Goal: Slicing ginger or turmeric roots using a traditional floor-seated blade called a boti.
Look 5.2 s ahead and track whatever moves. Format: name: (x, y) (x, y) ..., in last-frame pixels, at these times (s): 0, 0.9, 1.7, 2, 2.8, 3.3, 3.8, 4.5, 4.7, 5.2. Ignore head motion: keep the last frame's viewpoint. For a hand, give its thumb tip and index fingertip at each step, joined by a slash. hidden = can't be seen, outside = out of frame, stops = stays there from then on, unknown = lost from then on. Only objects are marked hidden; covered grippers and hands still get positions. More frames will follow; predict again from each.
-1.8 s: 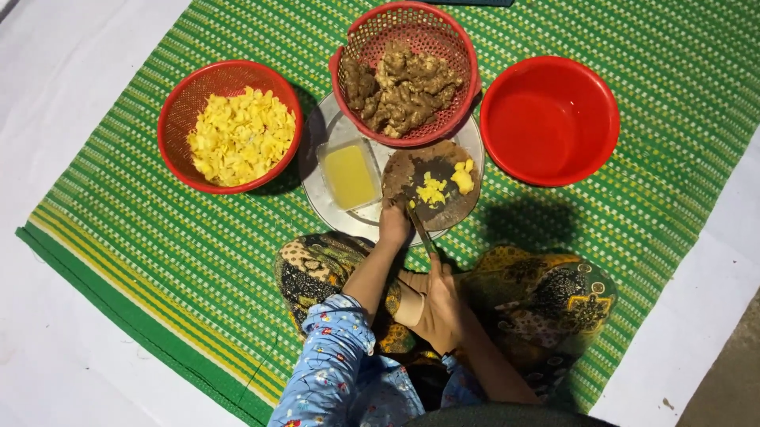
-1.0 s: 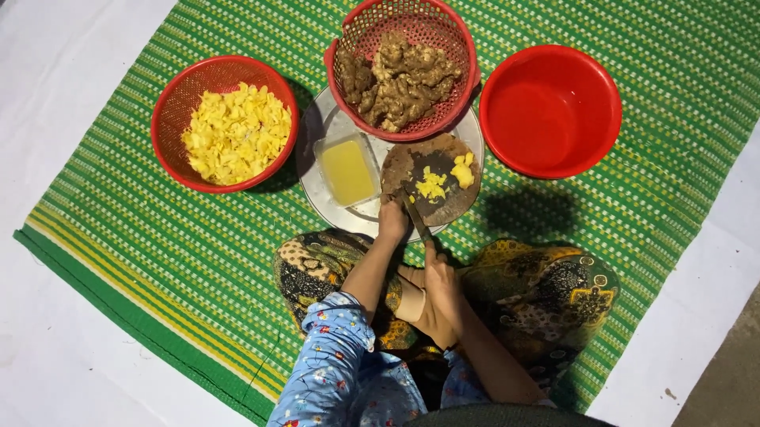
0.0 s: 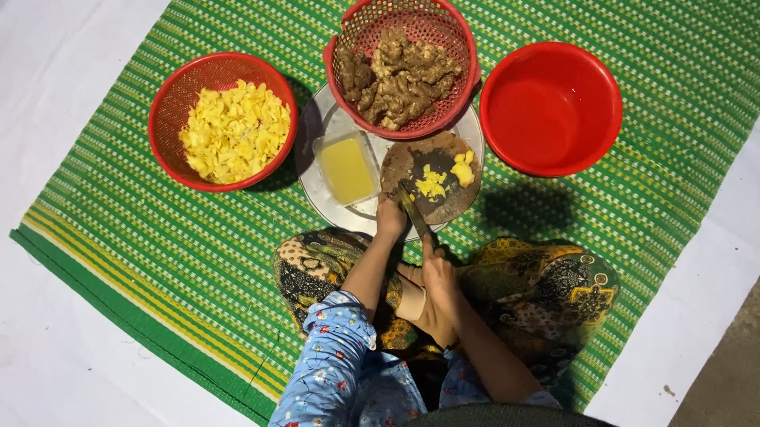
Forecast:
right hand: (432, 260)/(428, 234) (433, 256)/(429, 230) (431, 262)/(428, 235) (435, 269)/(431, 239) (435, 260)/(430, 234) (435, 260)/(432, 233) (435, 267)/(434, 241) (433, 281)/(438, 249) stops

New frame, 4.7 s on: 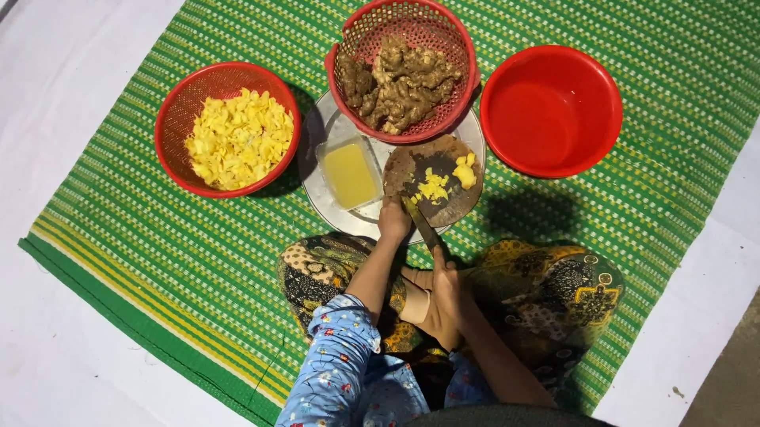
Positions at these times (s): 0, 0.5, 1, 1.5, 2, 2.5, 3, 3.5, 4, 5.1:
kitchen knife with dark blade: (425, 230) (424, 231) (423, 227) (424, 225) (424, 230) (425, 232) (420, 225) (416, 219) (414, 214) (413, 212)
right hand: (439, 278)/(439, 247) (435, 278)/(438, 247) (435, 264)/(433, 240) (432, 258)/(435, 236) (440, 269)/(431, 250) (434, 275)/(435, 250) (434, 265)/(432, 240) (432, 258)/(428, 231) (431, 254)/(427, 224) (430, 252)/(425, 223)

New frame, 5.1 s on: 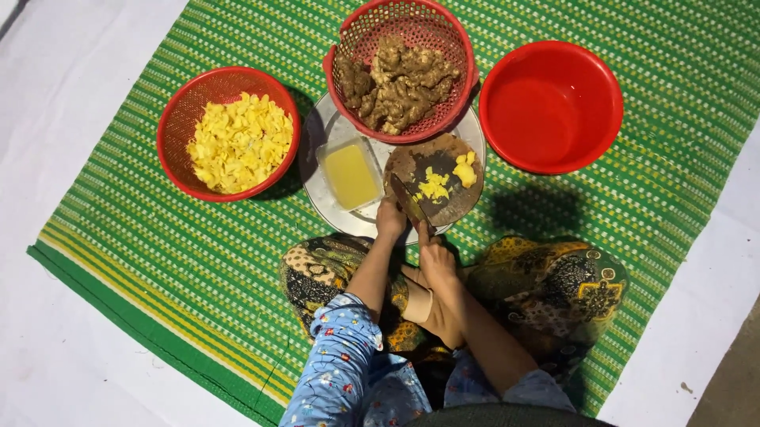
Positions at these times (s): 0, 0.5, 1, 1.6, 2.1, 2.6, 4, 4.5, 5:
kitchen knife with dark blade: (412, 211) (416, 213) (421, 216) (431, 222) (425, 231) (425, 231) (425, 226) (426, 223) (433, 225)
right hand: (431, 250)/(425, 221) (434, 253)/(429, 225) (437, 254)/(433, 225) (439, 256)/(441, 232) (436, 266)/(438, 254) (434, 278)/(435, 253) (437, 269)/(436, 240) (438, 264)/(437, 236) (442, 267)/(444, 244)

